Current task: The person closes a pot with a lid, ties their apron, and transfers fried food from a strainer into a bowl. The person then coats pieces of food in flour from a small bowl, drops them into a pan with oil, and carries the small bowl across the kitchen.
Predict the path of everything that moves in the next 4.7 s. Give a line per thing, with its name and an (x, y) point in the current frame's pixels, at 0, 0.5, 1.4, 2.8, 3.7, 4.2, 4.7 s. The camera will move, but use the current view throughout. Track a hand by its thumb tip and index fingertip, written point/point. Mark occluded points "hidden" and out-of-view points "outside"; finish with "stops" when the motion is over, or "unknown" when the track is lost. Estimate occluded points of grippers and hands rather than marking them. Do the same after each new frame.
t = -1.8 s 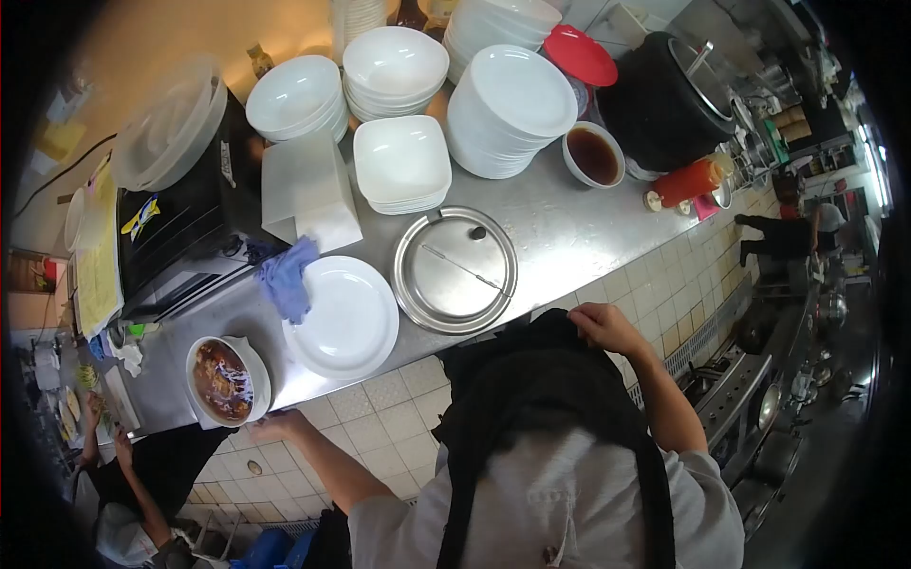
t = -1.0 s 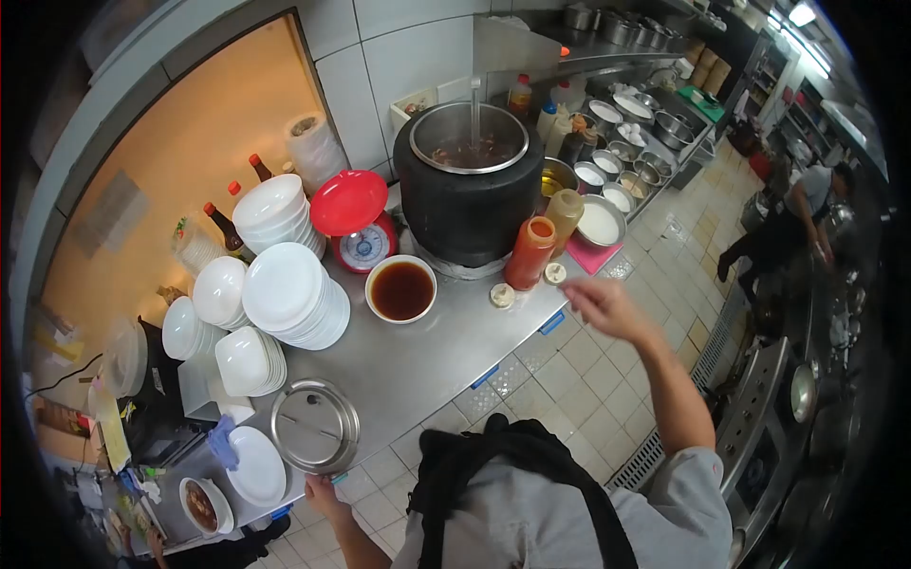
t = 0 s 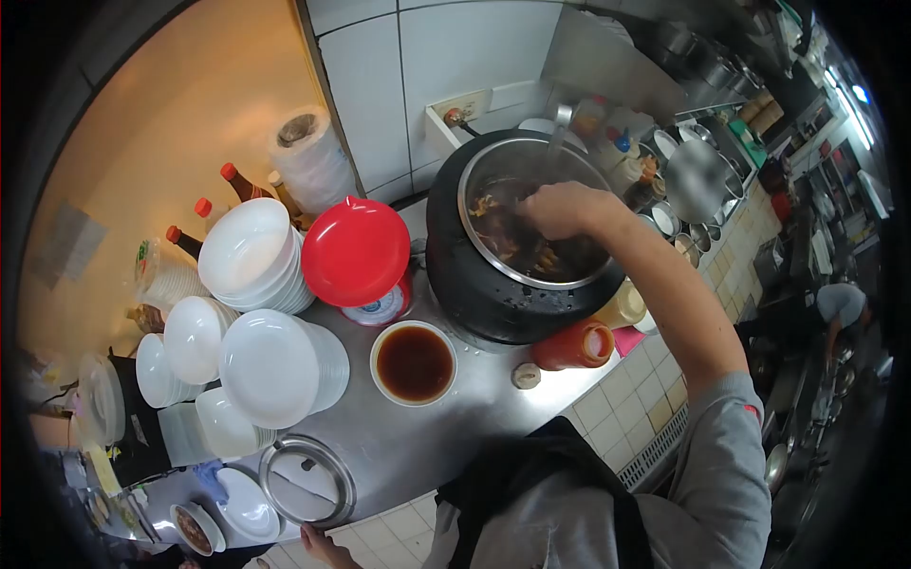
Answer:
round steel hinged pot lid: (306, 481) (319, 531) hidden (545, 228) (543, 216) (543, 219) (561, 208)
left hand: (306, 522)/(304, 520) (275, 554)/(260, 550) unknown
right hand: (544, 220)/(531, 214) (678, 211)/(617, 195) unknown

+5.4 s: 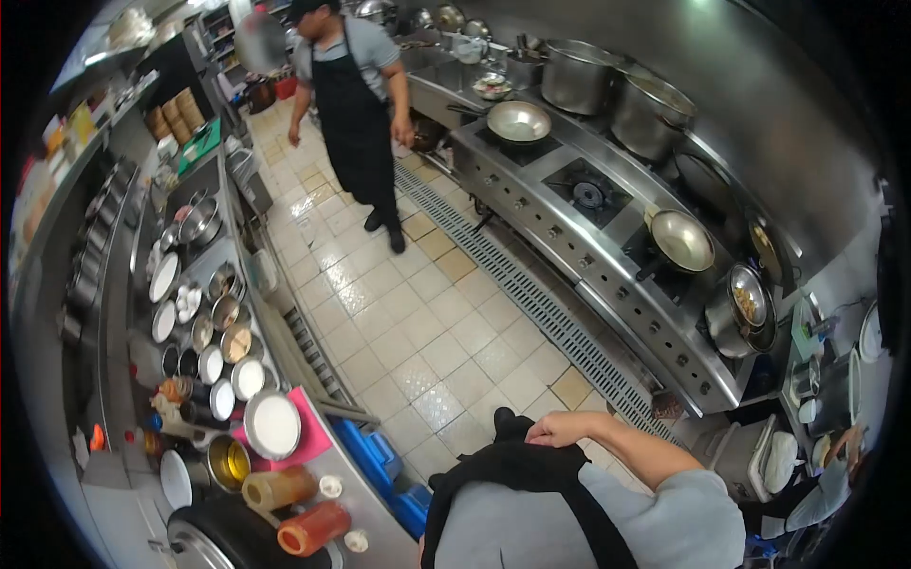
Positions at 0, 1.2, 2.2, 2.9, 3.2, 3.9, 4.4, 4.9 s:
left hand: (436, 516)/(441, 513) (446, 463)/(445, 465) (451, 414)/(440, 417) (474, 381)/(486, 370) (498, 374)/(501, 373) (550, 345)/(549, 355) (529, 320)/(535, 328) (523, 299)/(527, 311)
right hand: (533, 442)/(528, 441) (605, 407)/(596, 406) (582, 405)/(568, 397) (560, 399)/(554, 388) (557, 390)/(553, 378) (560, 378)/(561, 362) (551, 370)/(549, 361) (532, 372)/(529, 357)

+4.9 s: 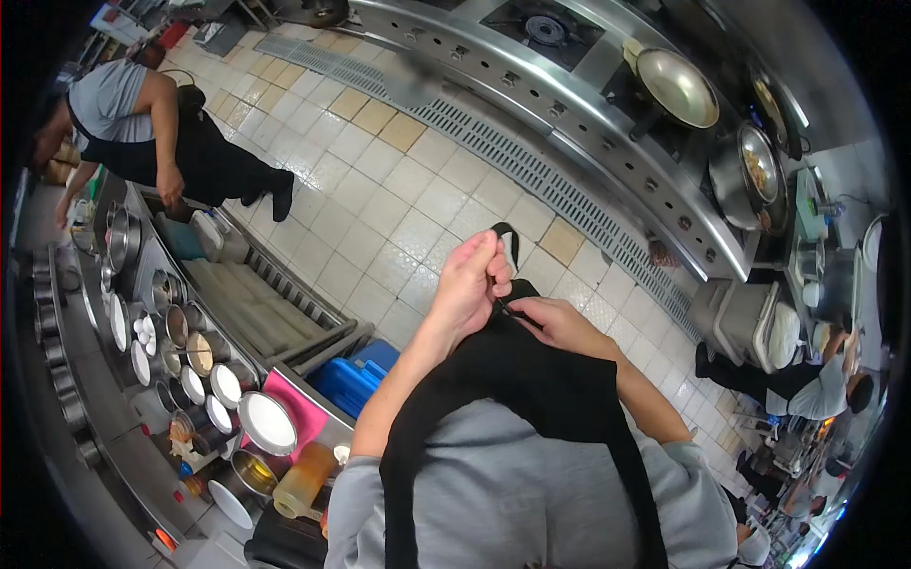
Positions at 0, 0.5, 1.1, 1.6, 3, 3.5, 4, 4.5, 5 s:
left hand: (483, 226)/(492, 242) (427, 237)/(430, 255) (433, 238)/(437, 250) (440, 338)/(445, 329) (470, 144)/(467, 151) (372, 46)/(379, 47) (353, 1)/(364, 8) outside outside
right hand: (515, 320)/(508, 299) (476, 315)/(494, 316) (492, 327)/(501, 320) (477, 325)/(477, 320) (560, 128)/(551, 133) (479, 31)/(476, 38) (466, 3)/(462, 12) outside outside

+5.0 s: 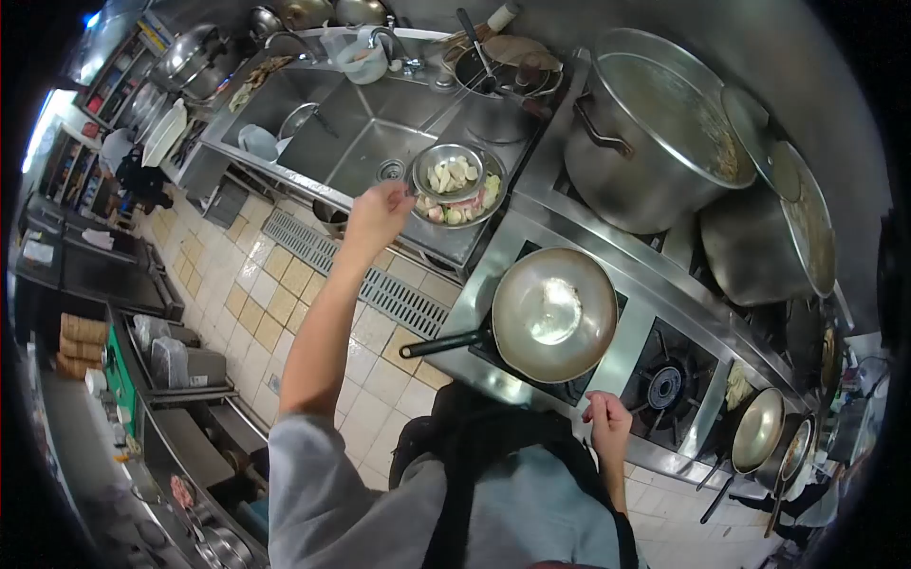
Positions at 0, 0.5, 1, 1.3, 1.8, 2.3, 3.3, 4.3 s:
small pale food slice: hidden (462, 159) (443, 137) (439, 142) hidden hidden hidden hidden
left hand: (411, 198)/(402, 184) (463, 174)/(458, 156) (438, 145)/(438, 145) (437, 150)/(445, 142) (433, 130)/(439, 117) (447, 339)/(454, 323) (457, 362)/(453, 350) (345, 493)/(343, 495)
right hand: (597, 394)/(588, 395) (586, 378)/(578, 381) (575, 372)/(568, 376) (569, 369)/(563, 375) (571, 373)/(565, 378) (571, 392)/(567, 392) (590, 417)/(583, 417) (474, 403)/(472, 402)

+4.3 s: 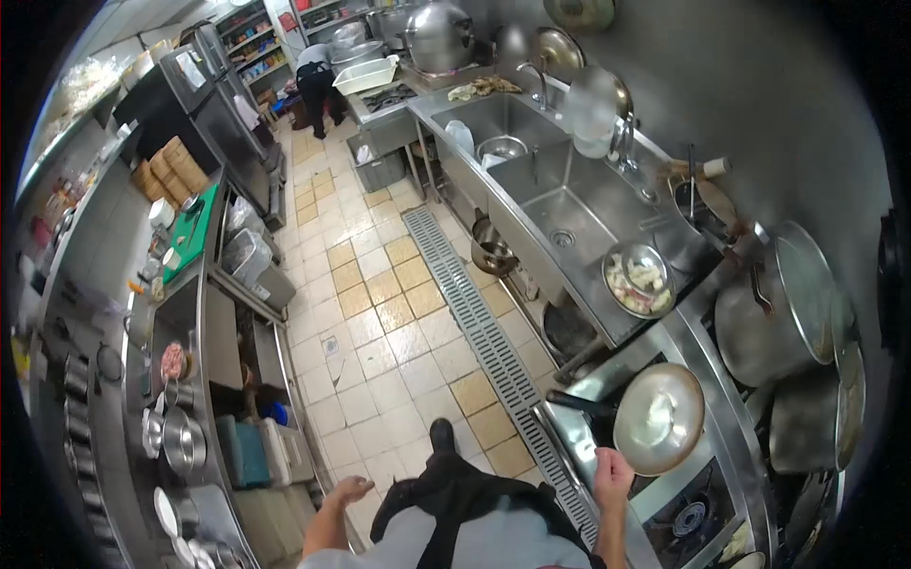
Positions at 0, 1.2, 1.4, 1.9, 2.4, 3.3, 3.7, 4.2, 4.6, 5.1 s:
dark gray wok with tarnished underside: (579, 11) (579, 11) (579, 11) (579, 11) (579, 11) (587, 12) (583, 3) (595, 33) (615, 89) (677, 425)
left hand: (373, 479)/(364, 480) (371, 295)/(371, 306) (373, 271)/(373, 280) (430, 39)/(434, 38) outside outside outside outside outside (788, 382)/(839, 385)
right hand: (598, 451)/(594, 450) (503, 237)/(505, 242) (482, 223)/(484, 230) (513, 232)/(512, 240) (552, 274)/(547, 279) (543, 237)/(547, 246) (528, 247)/(540, 258) (511, 238)/(507, 247) (447, 335)/(448, 340) (424, 431)/(425, 425)

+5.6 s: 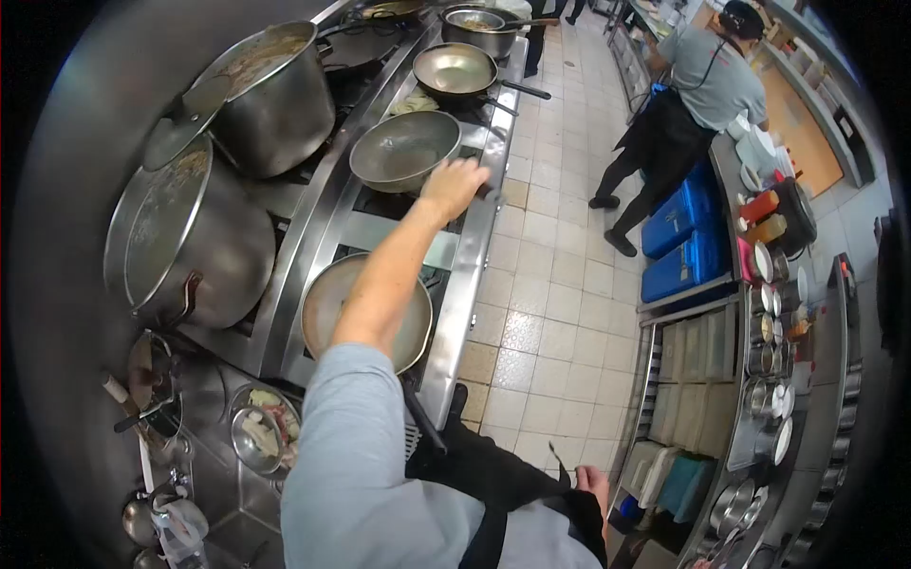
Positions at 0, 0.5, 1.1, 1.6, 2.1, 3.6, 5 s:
dark gray wok with tarnished underside: (404, 151) (418, 165) stops
left hand: (470, 180)/(479, 175) (488, 226)/(488, 220) (752, 560)/(781, 529) outside unknown
right hand: (580, 466)/(578, 470) (577, 448)/(575, 452) (573, 387)/(573, 384) (553, 438)/(552, 433) (556, 460)/(553, 456) (630, 207)/(626, 215) (614, 91)/(613, 98)

